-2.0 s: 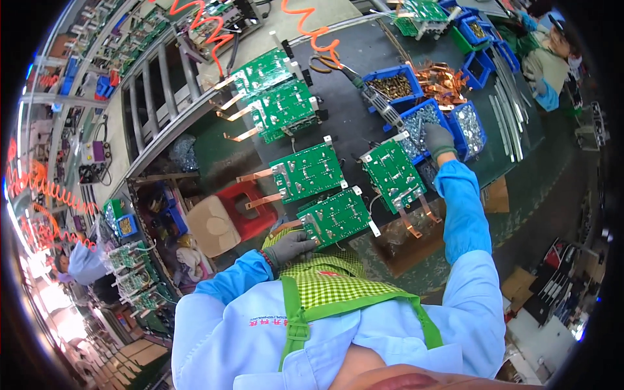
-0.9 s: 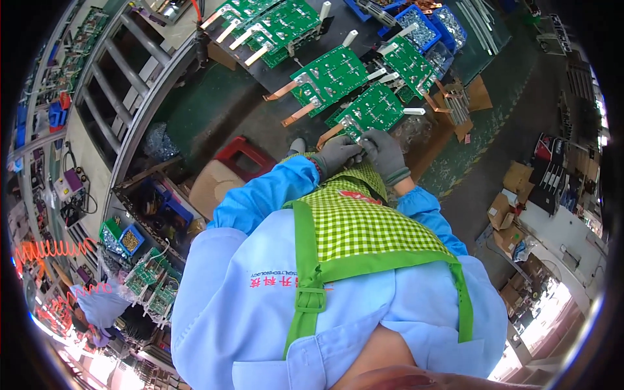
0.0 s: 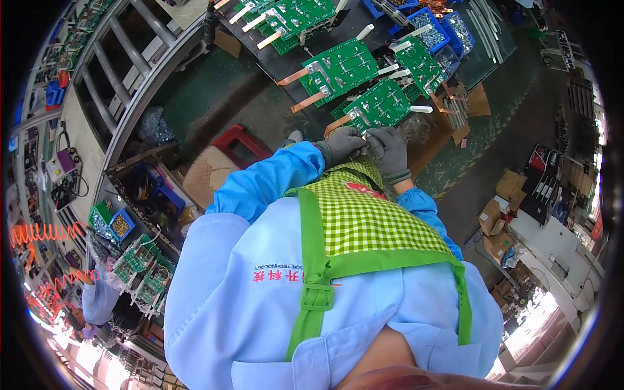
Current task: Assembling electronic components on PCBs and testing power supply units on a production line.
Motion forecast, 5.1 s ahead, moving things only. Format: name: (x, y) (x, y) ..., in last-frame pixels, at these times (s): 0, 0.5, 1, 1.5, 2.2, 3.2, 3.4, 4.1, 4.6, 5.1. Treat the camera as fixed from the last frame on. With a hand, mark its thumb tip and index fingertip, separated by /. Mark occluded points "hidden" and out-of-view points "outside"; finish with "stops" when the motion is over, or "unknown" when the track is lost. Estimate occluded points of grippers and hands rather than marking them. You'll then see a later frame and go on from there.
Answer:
pneumatic screwdriver with orange coiled hose: (393, 12) (393, 12) (393, 12) (393, 12) (393, 12) (393, 12) (385, 7) outside (452, 55) (486, 28)
left hand: (366, 142)/(365, 146) (368, 140)/(366, 146) (368, 140)/(366, 147) (364, 144)/(363, 150) (365, 141)/(366, 141) (292, 7)/outside outside (397, 11)/(399, 13) (418, 44)/(418, 46) outside
right hand: (372, 138)/(371, 131) (371, 138)/(372, 131) (370, 137)/(372, 132) (364, 137)/(369, 130) (366, 139)/(374, 135) (442, 39)/(448, 35) (391, 18)/(401, 4) outside (457, 72)/(477, 59) (473, 46)/(480, 35)

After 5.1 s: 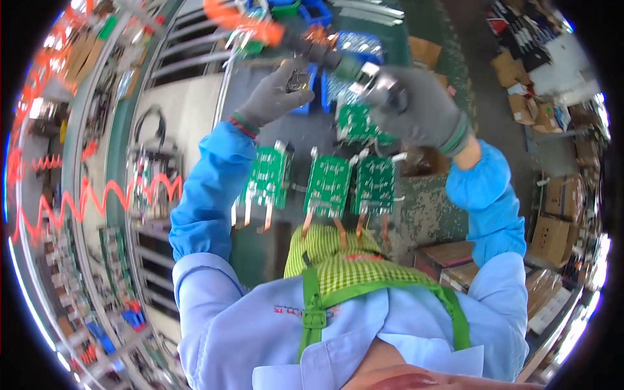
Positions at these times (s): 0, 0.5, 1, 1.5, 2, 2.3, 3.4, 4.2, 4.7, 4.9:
pneumatic screwdriver with orange coiled hose: (369, 80) (388, 116) (328, 171) (333, 193) (335, 206) (333, 209) (339, 201) (390, 208) (375, 220) (378, 213)
small steel wrench: (297, 84) (269, 222) (299, 214) (305, 218) (310, 223) (314, 225) (314, 226) (338, 230) stops
left hand: (310, 94)/(312, 74) (271, 222)/(256, 193) (297, 221)/(299, 211) (316, 210)/(322, 202) (319, 206)/(326, 202) (317, 210)/(323, 204) (318, 206)/(327, 206) (338, 210)/(347, 208) stops
right hand: (377, 118)/(372, 90) (380, 123)/(346, 101) (303, 192)/(293, 155) (306, 201)/(304, 170) (309, 213)/(301, 176) (305, 216)/(303, 176) (310, 208)/(307, 175) (361, 214)/(358, 178) (343, 225)/(340, 194) (345, 220)/(342, 190)

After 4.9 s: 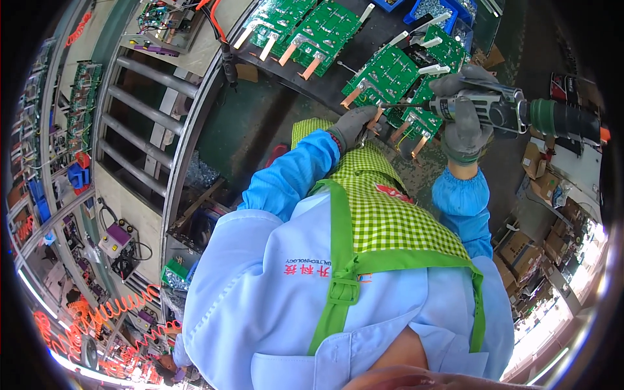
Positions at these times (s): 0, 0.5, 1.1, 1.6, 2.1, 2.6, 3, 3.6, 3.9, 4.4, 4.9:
pneumatic screwdriver with orange coiled hose: (495, 110) (500, 110) (530, 147) (522, 154) (525, 135) (526, 130) (519, 135) (524, 131) (539, 156) (526, 161) (527, 156)
small steel wrench: (366, 134) (364, 134) hidden hidden (389, 147) (389, 150) (390, 147) (397, 152) (400, 155) (406, 160) (408, 161)
left hand: (373, 107)/(381, 113) (375, 108)/(382, 115) (395, 125)/(399, 122) (392, 121)/(397, 122) (397, 122)/(404, 127) (399, 123)/(404, 128) (400, 124)/(401, 131) (388, 120)/(393, 120) (395, 139)/(396, 139) (413, 139)/(421, 138) (419, 137)/(419, 140)
right hand: (458, 97)/(463, 70) (468, 98)/(468, 69) (514, 137)/(517, 105) (500, 148)/(503, 111) (506, 129)/(505, 96) (508, 120)/(508, 96) (498, 124)/(503, 105) (504, 123)/(502, 96) (528, 150)/(529, 122) (508, 154)/(510, 125) (510, 150)/(512, 120)

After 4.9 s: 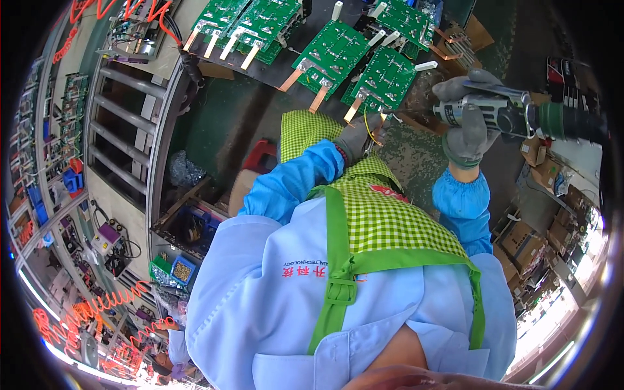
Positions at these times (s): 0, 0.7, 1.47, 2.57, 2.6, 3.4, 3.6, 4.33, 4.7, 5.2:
pneumatic screwdriver with orange coiled hose: (499, 113) (476, 105) (412, 15) outside outside hidden hidden hidden hidden hidden
small steel wrench: (371, 143) (368, 141) hidden outside outside hidden hidden hidden hidden hidden
open purple and grey chassis with fan and cable: (108, 244) (108, 244) (108, 244) (108, 244) (108, 244) (105, 245) (109, 245) (104, 224) (97, 188) (104, 156)
beige conveyor pallet: (118, 221) (118, 221) (118, 221) (118, 221) (118, 221) (112, 222) (114, 218) (117, 189) (115, 158) (125, 132)
purple and grey power supply unit with circuit board: (132, 34) (132, 34) (132, 34) (132, 34) (132, 34) (132, 34) (125, 33) (156, 3) outside outside
beige conveyor pallet: (161, 31) (161, 31) (161, 31) (161, 31) (161, 31) (161, 31) (105, 57) (128, 26) outside outside
left hand: (381, 116)/(384, 121) (377, 115)/(379, 123) (296, 145)/(293, 142) outside outside (150, 210)/(145, 209) (155, 214)/(138, 211) (164, 185)/(146, 187) (167, 143)/(146, 147) (165, 171)/(154, 155)
right hand: (471, 106)/(471, 71) (443, 101)/(452, 76) (420, 34)/(417, 3) outside outside (151, 77)/(146, 69) (153, 104)/(153, 87) (184, 40)/(181, 33) (185, 3)/outside (204, 133)/(209, 128)

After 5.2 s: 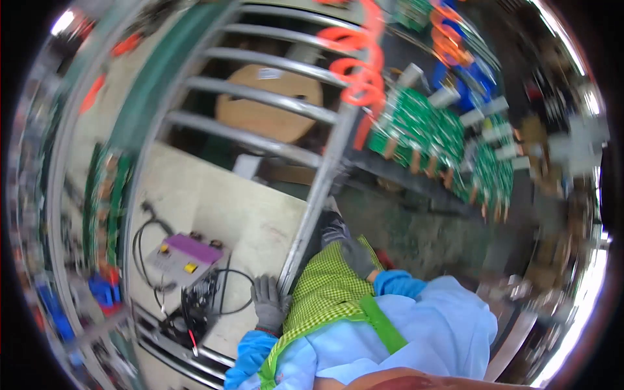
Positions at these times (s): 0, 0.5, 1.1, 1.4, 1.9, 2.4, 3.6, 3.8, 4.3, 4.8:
green circuit board assembly with copper tabs: (497, 174) (497, 174) (497, 174) (497, 174) (507, 176) (554, 245) (166, 342) (164, 341) (191, 341) (228, 356)
open purple and grey chassis with fan and cable: (190, 278) (172, 276) (183, 275) (195, 287) (179, 280) (178, 271) hidden hidden (195, 309) (195, 309)
beige conveyor pallet: (215, 244) (207, 233) (202, 227) (214, 238) (219, 232) (208, 240) (231, 286) stops
red plastic stool with beige cushion: hidden (374, 285) (374, 254) hidden hidden hidden hidden hidden hidden hidden
left hand: (290, 294)/(271, 276) (269, 303)/(250, 285) (279, 294)/(265, 278) (275, 291)/(268, 280) (234, 302)/(209, 307) (220, 301)/(198, 297) outside outside outside/(213, 388) outside/(227, 385)
right hand: (341, 247)/(342, 241) (404, 288)/(411, 296) (408, 256)/(411, 254) (511, 217)/(513, 212) (500, 171)/(504, 165) (554, 183)/(563, 178) outside outside/(254, 385) (264, 336)/(259, 326) (204, 353)/(187, 343)

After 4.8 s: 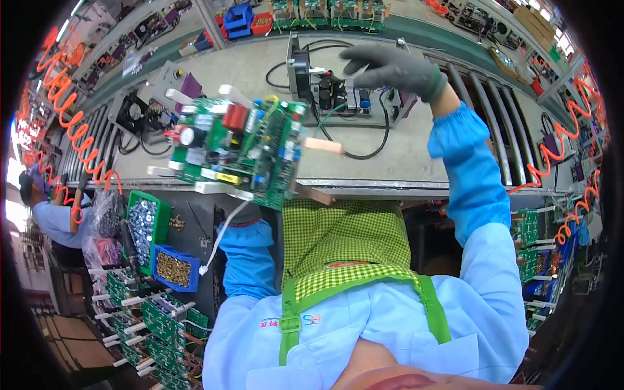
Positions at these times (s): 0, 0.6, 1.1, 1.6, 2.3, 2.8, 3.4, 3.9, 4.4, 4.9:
green circuit board assembly with copper tabs: (239, 146) (216, 158) (224, 137) (245, 110) (336, 58) (358, 64) (376, 66) (385, 62) (368, 64) (366, 62)
left hand: (204, 161)/(225, 130) (184, 176)/(201, 145) (190, 166)/(205, 136) (196, 146)/(219, 111) (300, 81)/(302, 56) (347, 96)/(338, 80) (358, 90)/(346, 68) (370, 90)/(358, 71) (325, 79)/(337, 62) (333, 76)/(343, 62)
right hand: (350, 78)/(341, 65) (317, 80)/(327, 84) (370, 48)/(370, 40) (397, 75)/(384, 61) (402, 55)/(397, 55) (410, 62)/(405, 55) (426, 68)/(420, 59) (426, 72)/(419, 61) (423, 65)/(413, 55) (420, 68)/(410, 58)

